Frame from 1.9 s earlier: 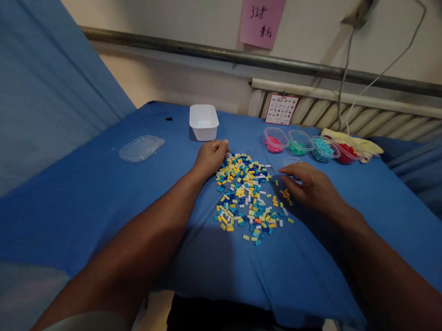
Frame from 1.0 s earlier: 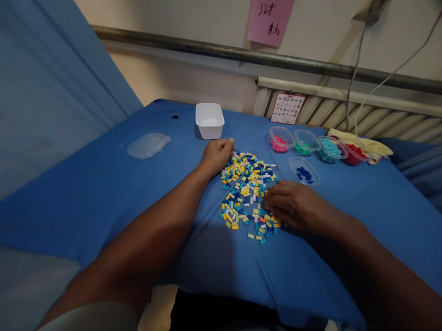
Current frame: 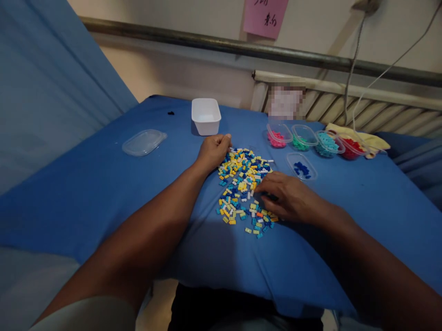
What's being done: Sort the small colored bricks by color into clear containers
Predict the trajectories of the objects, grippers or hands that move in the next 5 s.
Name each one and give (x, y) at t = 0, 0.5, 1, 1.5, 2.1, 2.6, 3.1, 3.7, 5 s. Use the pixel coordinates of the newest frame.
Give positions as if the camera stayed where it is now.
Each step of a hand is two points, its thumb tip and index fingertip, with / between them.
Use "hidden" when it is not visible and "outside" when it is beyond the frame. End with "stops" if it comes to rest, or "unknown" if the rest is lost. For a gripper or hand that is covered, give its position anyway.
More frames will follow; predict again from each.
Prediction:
small dark blue brick: hidden (266, 219) (285, 181) (301, 165) hidden hidden hidden hidden hidden
small dark blue brick: hidden hidden hidden hidden hidden hidden (260, 208) (272, 182) hidden
right hand: (264, 199)/(258, 199) (271, 223)/(272, 229) (288, 184)/(286, 185) (307, 168)/(300, 166) (258, 218)/(245, 215) (269, 215)/(265, 217) (263, 211)/(261, 214) (277, 187)/(272, 185) (240, 210)/(242, 218)

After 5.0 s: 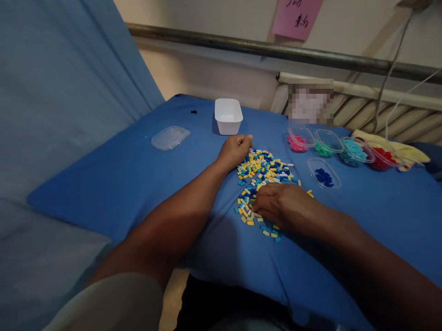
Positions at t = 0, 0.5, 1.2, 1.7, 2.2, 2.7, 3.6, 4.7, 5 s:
small dark blue brick: hidden hidden (259, 199) (274, 182) (317, 162) (325, 163) hidden hidden hidden
left hand: (252, 135)/(251, 149) (252, 136)/(251, 149) (253, 136)/(251, 150) (252, 136)/(251, 149) (251, 135)/(249, 148) (251, 135)/(249, 148) (240, 196)/(249, 200) (245, 197)/(246, 199) (248, 200)/(249, 201)
right hand: (257, 209)/(258, 216) (272, 189)/(268, 191) (263, 201)/(265, 206) (279, 186)/(276, 187) (319, 164)/(317, 166) (328, 166)/(323, 165) (314, 189)/(307, 189) stops

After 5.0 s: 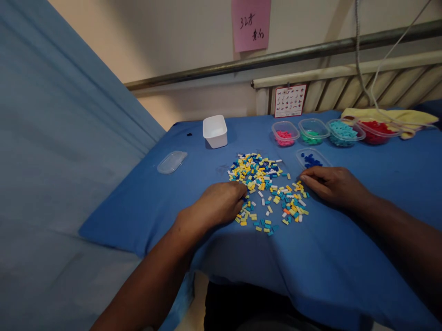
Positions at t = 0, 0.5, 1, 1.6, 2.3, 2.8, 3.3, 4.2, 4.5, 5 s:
small dark blue brick: (246, 192) (246, 193) (246, 194) (299, 153) hidden hidden hidden hidden hidden hidden
small dark blue brick: hidden hidden hidden hidden hidden (248, 183) (267, 183) hidden hidden hidden
left hand: (241, 202)/(243, 203) (244, 202)/(240, 203) (240, 202)/(241, 206) (295, 156)/(296, 160) (244, 182)/(248, 184) (245, 192)/(245, 191) (265, 192)/(267, 189) (246, 173)/(251, 176) (248, 186)/(251, 190) (281, 214)/(273, 181)
right hand: (303, 180)/(300, 182) (302, 183)/(298, 184) (300, 186)/(297, 187) (294, 183)/(295, 187) (296, 185)/(295, 189) (296, 186)/(295, 190) (292, 191)/(288, 189) (320, 157)/(320, 155) (319, 158)/(318, 155) (282, 191)/(273, 181)

